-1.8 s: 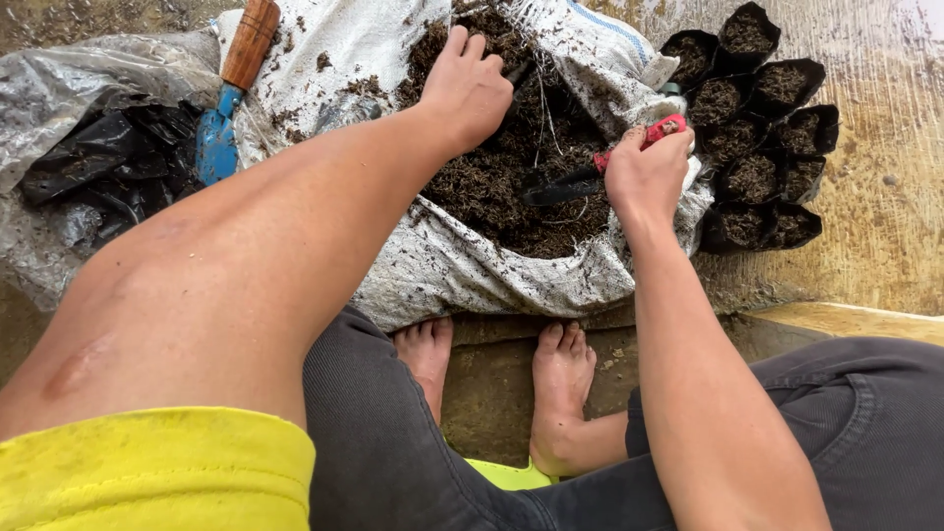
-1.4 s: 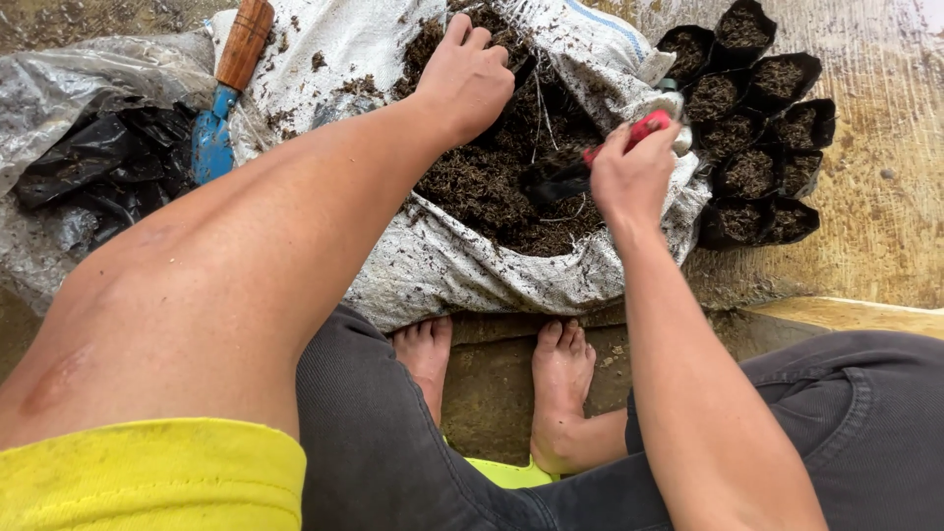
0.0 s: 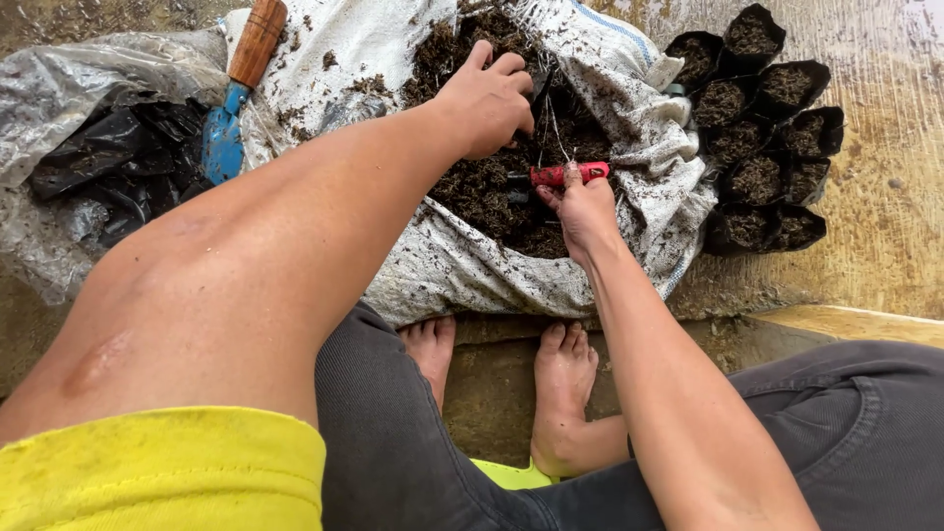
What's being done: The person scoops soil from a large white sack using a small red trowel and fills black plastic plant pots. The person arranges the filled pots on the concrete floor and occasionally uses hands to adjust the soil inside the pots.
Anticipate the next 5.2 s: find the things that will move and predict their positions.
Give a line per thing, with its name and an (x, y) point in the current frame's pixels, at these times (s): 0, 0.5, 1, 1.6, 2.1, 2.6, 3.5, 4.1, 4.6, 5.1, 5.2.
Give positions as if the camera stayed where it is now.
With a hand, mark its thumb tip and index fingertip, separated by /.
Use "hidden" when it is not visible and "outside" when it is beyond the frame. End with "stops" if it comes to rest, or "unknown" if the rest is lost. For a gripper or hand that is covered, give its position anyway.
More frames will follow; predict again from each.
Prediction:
small red-handled trowel: (537, 177) (559, 172) (589, 154) (627, 129) (611, 120) (565, 118) (574, 114) (555, 121) (561, 107) (627, 125) (631, 140)
black plastic plant pot: (519, 86) (517, 87) (524, 88) (520, 93) (525, 106) (519, 105) (521, 98) (511, 96) (510, 93) (502, 84) (505, 85)
left hand: (512, 145)/(533, 134) (500, 123)/(520, 127) (488, 103)/(512, 106) (501, 112)/(490, 119) (510, 149)/(527, 148) (502, 107)/(476, 112) (501, 116)/(476, 126) (463, 146)/(541, 95) (487, 117)/(456, 122) (461, 93)/(465, 101) (469, 91)/(477, 110)
right hand: (569, 164)/(555, 175) (604, 157)/(596, 162) (644, 142)/(637, 144) (698, 124)/(685, 126) (658, 94)/(663, 104) (578, 127)/(575, 111) (600, 101)/(597, 108) (583, 113)/(583, 118) (558, 111)/(563, 101) (694, 127)/(686, 130) (707, 141)/(695, 148)

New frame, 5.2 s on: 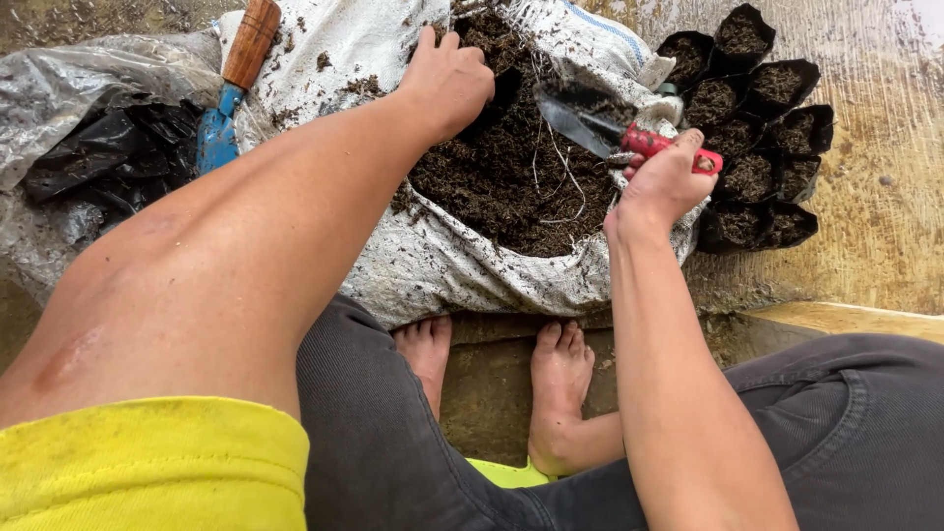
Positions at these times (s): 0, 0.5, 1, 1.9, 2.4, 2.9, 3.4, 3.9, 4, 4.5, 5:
small red-handled trowel: (622, 137) (593, 146) (597, 161) (557, 194) (557, 178) (569, 173) (585, 164) (612, 135) (612, 131) (575, 117) (551, 111)
black plastic plant pot: (497, 84) (499, 91) (512, 104) (507, 99) stops
left hand: (461, 90)/(470, 109) (460, 111)/(466, 114) (486, 126)/(488, 136) (463, 120)/(474, 131) (458, 116)/(472, 126) (463, 115)/(475, 125) (469, 123)/(496, 123) (480, 129)/(495, 99) (482, 131)/(491, 101) (471, 107)/(474, 108) (488, 110)/(467, 115)
right hand: (697, 137)/(685, 144) (627, 123)/(641, 127) (640, 131)/(689, 121) (599, 175)/(591, 183) (603, 172)/(595, 174) (617, 175)/(612, 167) (629, 180)/(637, 146) (682, 139)/(665, 134) (683, 129)/(667, 128) (607, 106)/(612, 109) (557, 109)/(560, 104)

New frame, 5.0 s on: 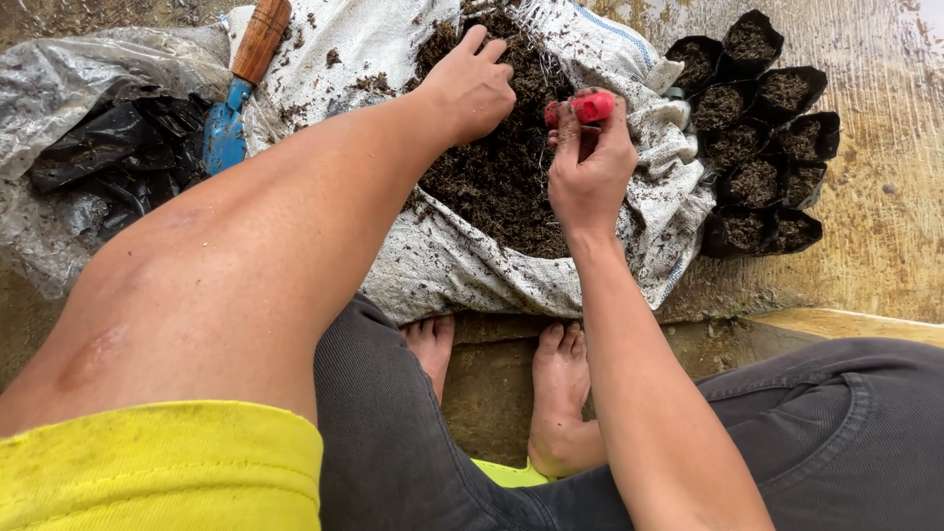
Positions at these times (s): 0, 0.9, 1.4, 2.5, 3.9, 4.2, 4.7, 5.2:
small red-handled trowel: (561, 112) (556, 105) (567, 101) (600, 107) (548, 104) (616, 112) (591, 181) (562, 205)
left hand: (496, 110)/(475, 115) (508, 109)/(474, 98) (480, 108)/(477, 112) (483, 104)/(463, 121) (473, 118)/(469, 102) (467, 108)/(461, 121) (479, 112)/(474, 125) (481, 106)/(480, 117)
right hand: (567, 110)/(570, 105) (556, 123)/(571, 92) (580, 111)/(584, 92) (643, 102)/(642, 96) (559, 114)/(560, 95) (680, 102)/(671, 98) (621, 139)/(617, 160) (592, 178)/(583, 194)

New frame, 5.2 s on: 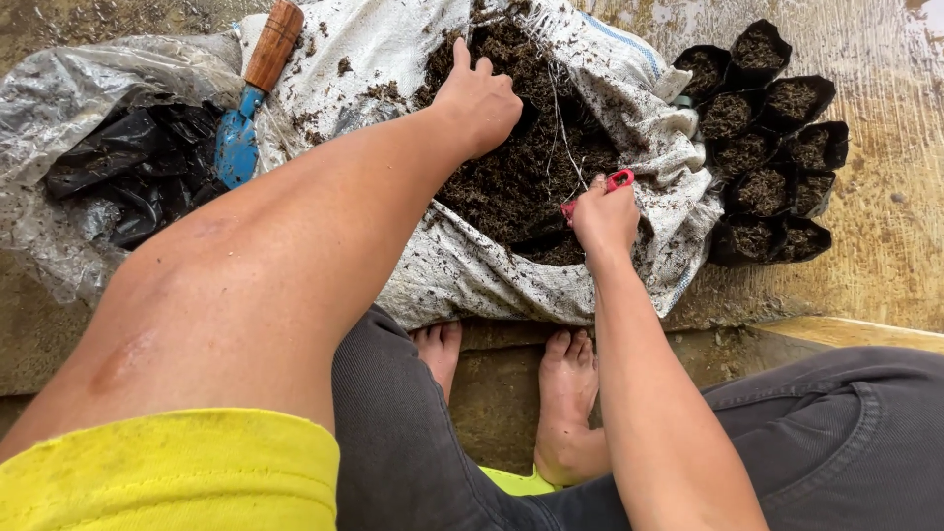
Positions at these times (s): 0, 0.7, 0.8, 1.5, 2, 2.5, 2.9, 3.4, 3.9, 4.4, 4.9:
small red-handled trowel: (569, 211) (565, 194) (564, 192) (556, 182) (570, 178) (610, 153) (602, 118) (556, 107) (589, 91) (566, 96) (559, 95)
black plastic plant pot: (519, 109) (516, 109) (517, 110) (516, 104) (519, 106) (516, 108) (511, 110) (514, 106) (507, 94) stops
left hand: (490, 113)/(488, 123) (490, 111)/(485, 121) (490, 112)/(486, 121) (488, 107)/(482, 120) (475, 108)/(481, 126) (472, 131)/(502, 135) (475, 132)/(503, 139) (466, 124)/(506, 118) (464, 104)/(466, 107) (464, 99)/(459, 110) (475, 97)/(470, 99)
right hand: (600, 185)/(591, 200) (605, 180)/(590, 189) (603, 182)/(591, 191) (602, 178)/(586, 181) (616, 178)/(601, 174) (678, 144)/(654, 145) (664, 106)/(646, 106) (554, 115)/(568, 95) (613, 101)/(629, 82) (582, 105)/(586, 86) (577, 107)/(581, 85)

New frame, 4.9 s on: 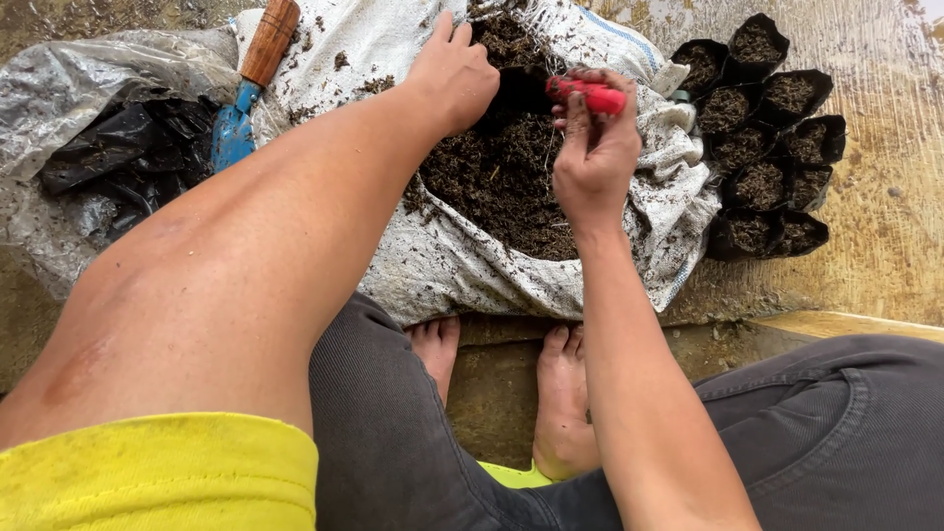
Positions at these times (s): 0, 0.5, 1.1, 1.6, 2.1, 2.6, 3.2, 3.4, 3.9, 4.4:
small red-handled trowel: (559, 90) (554, 91) (550, 83) (550, 91) (613, 135) (587, 187) (558, 195) (557, 190) (594, 159) (572, 166)
left hand: (474, 92)/(470, 94) (484, 92)/(468, 101) (496, 102)/(477, 94) (487, 130)/(470, 109) (463, 109)/(489, 89) (471, 128)/(475, 111) (465, 118)/(472, 109) (464, 124)/(470, 112) stops
right hand: (577, 102)/(581, 80) (568, 99)/(565, 85) (559, 101)/(560, 82) (555, 108)/(555, 88) (686, 93)/(666, 104) (617, 161)/(610, 168) (600, 173)/(587, 188) (600, 171)/(588, 181) (634, 148)/(624, 150) (600, 164)/(596, 162)

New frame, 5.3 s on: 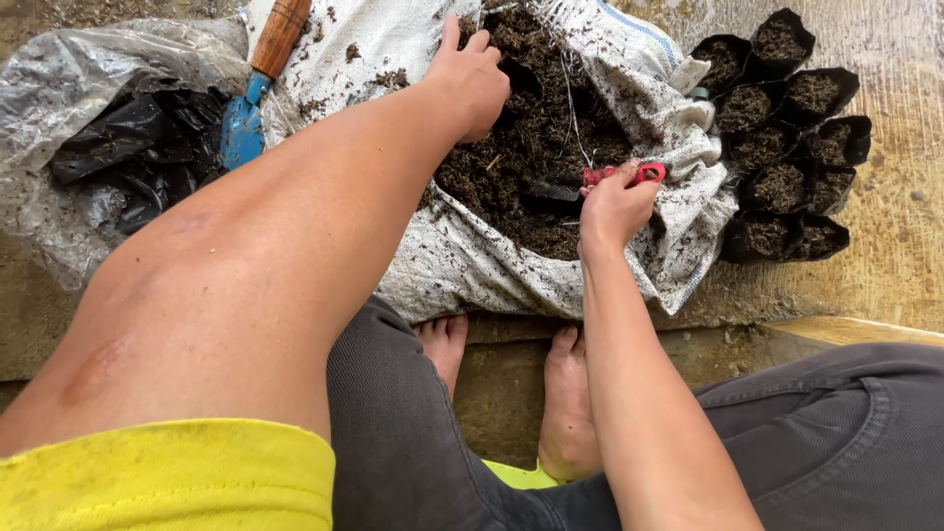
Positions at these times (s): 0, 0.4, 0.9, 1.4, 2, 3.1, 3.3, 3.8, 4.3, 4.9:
small red-handled trowel: (587, 178) (577, 173) (570, 170) (563, 173) (592, 154) (568, 79) (579, 66) (567, 81) (608, 66) (600, 66)
left hand: (473, 123)/(479, 111) (472, 118)/(480, 110) (488, 102)/(491, 103) (484, 118)/(484, 113) (478, 115)/(495, 111) (463, 119)/(510, 105) (462, 125)/(507, 105) (467, 124)/(503, 106) (455, 122)/(503, 104) (469, 122)/(503, 102)
right hand: (635, 169)/(621, 174) (622, 172)/(610, 180) (605, 171)/(595, 169) (609, 165)/(591, 166) (656, 141)/(632, 143) (572, 86)/(580, 69) (593, 71)/(599, 49) (572, 89)/(574, 73) (636, 73)/(644, 57) (627, 77)/(637, 56)

